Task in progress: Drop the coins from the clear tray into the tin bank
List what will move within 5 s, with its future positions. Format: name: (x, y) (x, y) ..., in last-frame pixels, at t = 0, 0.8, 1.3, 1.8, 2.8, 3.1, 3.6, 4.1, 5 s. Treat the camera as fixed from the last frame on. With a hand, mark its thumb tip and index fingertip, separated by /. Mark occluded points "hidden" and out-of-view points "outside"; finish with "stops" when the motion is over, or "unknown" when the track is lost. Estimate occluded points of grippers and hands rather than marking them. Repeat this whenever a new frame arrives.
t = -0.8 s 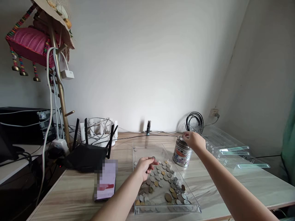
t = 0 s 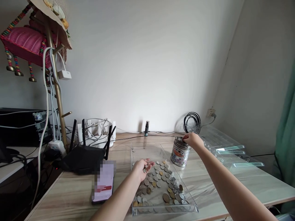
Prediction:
left hand: (148, 165)/(148, 158) (150, 158)/(154, 159) (149, 163)/(148, 157) (151, 158)/(153, 158) (144, 155)/(153, 158) (145, 156)/(153, 158) (141, 152)/(149, 155) (140, 155)/(148, 156) (138, 149)/(148, 152)
right hand: (185, 140)/(183, 139) (155, 151)/(154, 153) (180, 139)/(177, 138) (156, 150)/(155, 151) (147, 169)/(145, 174) (167, 144)/(165, 144) (170, 140)/(167, 139) (155, 154)/(151, 156) (145, 167)/(142, 169)

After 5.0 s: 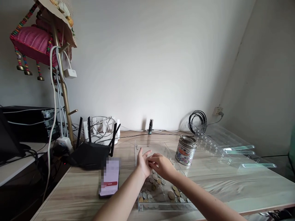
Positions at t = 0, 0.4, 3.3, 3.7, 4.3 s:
left hand: (143, 147)/(153, 150) (145, 151)/(153, 153) (161, 187)/(159, 185) (168, 195)/(164, 196) (166, 192)/(167, 194)
right hand: (150, 165)/(147, 167) (181, 136)/(178, 137) (168, 190)/(166, 186) (170, 195)/(170, 192) (167, 200)/(170, 198)

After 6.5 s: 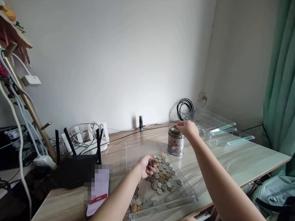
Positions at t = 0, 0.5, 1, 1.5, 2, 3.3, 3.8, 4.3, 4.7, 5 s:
handful of mixed coins: (152, 164) (147, 156) (147, 158) (151, 162) (148, 158) (148, 160) (148, 157) (148, 161) stops
small silver coin: hidden hidden (148, 151) (176, 130) hidden hidden hidden hidden hidden hidden
left hand: (153, 159)/(156, 162) (149, 148)/(150, 152) (146, 149)/(149, 154) (154, 157)/(156, 158) (150, 150)/(152, 154) (150, 156)/(152, 154) (149, 150)/(149, 147) (149, 157)/(151, 152) (150, 156)/(150, 150) (149, 151)/(150, 148)
right hand: (173, 127)/(174, 128) (152, 140)/(150, 141) (149, 150)/(148, 150) (178, 130)/(176, 130) (149, 150)/(147, 153) (178, 128)/(175, 128) (149, 148)/(149, 151) (177, 129)/(177, 130) (169, 130)/(165, 129) (149, 149)/(149, 154)

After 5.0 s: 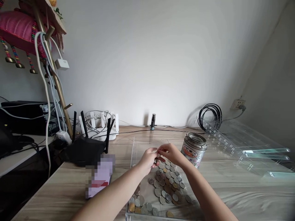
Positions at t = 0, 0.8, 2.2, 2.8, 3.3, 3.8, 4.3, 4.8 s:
left hand: (158, 152)/(160, 149) (156, 160)/(157, 150) (155, 156)/(156, 153) (153, 147)/(157, 157) (158, 155)/(162, 159) (156, 155)/(161, 157) (152, 150)/(158, 154) (155, 153)/(158, 154)
right hand: (158, 151)/(157, 156) (189, 132)/(184, 131) (157, 150)/(157, 154) (153, 165)/(154, 164) (199, 135)/(198, 135) (195, 136)/(194, 137) (188, 134)/(185, 134) (156, 158)/(155, 161)

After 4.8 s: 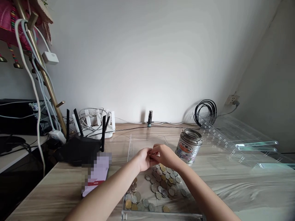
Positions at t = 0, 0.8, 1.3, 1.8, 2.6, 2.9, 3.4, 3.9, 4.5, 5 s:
left hand: (152, 149)/(155, 151) (155, 152)/(159, 154) (154, 151)/(156, 152) (153, 152)/(156, 152) (148, 138)/(156, 141) (152, 149)/(156, 151) (159, 172)/(159, 170) (158, 187)/(158, 183) (147, 188)/(148, 189) (139, 168)/(139, 169)
right hand: (152, 155)/(151, 157) (192, 132)/(192, 133) (191, 132)/(190, 132) (191, 132)/(190, 131) (162, 141)/(160, 142) (196, 133)/(194, 136) (162, 169)/(161, 168) (159, 200)/(166, 208) (141, 205)/(141, 199) (128, 211)/(134, 201)

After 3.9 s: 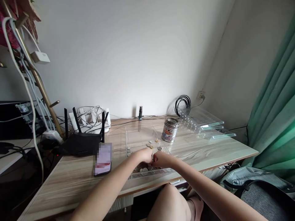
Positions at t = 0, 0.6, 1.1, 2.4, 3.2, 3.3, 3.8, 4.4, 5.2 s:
handful of mixed coins: hidden hidden hidden (131, 145) (146, 142) (148, 143) (145, 136) (148, 141) (147, 140)
small metal coin: hidden hidden hidden hidden hidden hidden (145, 130) (172, 119) hidden
left hand: (151, 160)/(151, 156) (144, 161)/(145, 160) (137, 147)/(137, 148) (132, 139)/(135, 138) (148, 140)/(151, 138) (150, 139)/(154, 139) (146, 128)/(147, 132) (150, 137)/(151, 136) (147, 132)/(148, 135)
right hand: (153, 165)/(157, 169) (141, 171)/(140, 168) (132, 175)/(136, 170) (136, 161)/(137, 159) (170, 117)/(169, 117) (174, 119)/(172, 119) (147, 127)/(146, 130) (173, 118)/(172, 119) (146, 134)/(150, 138)

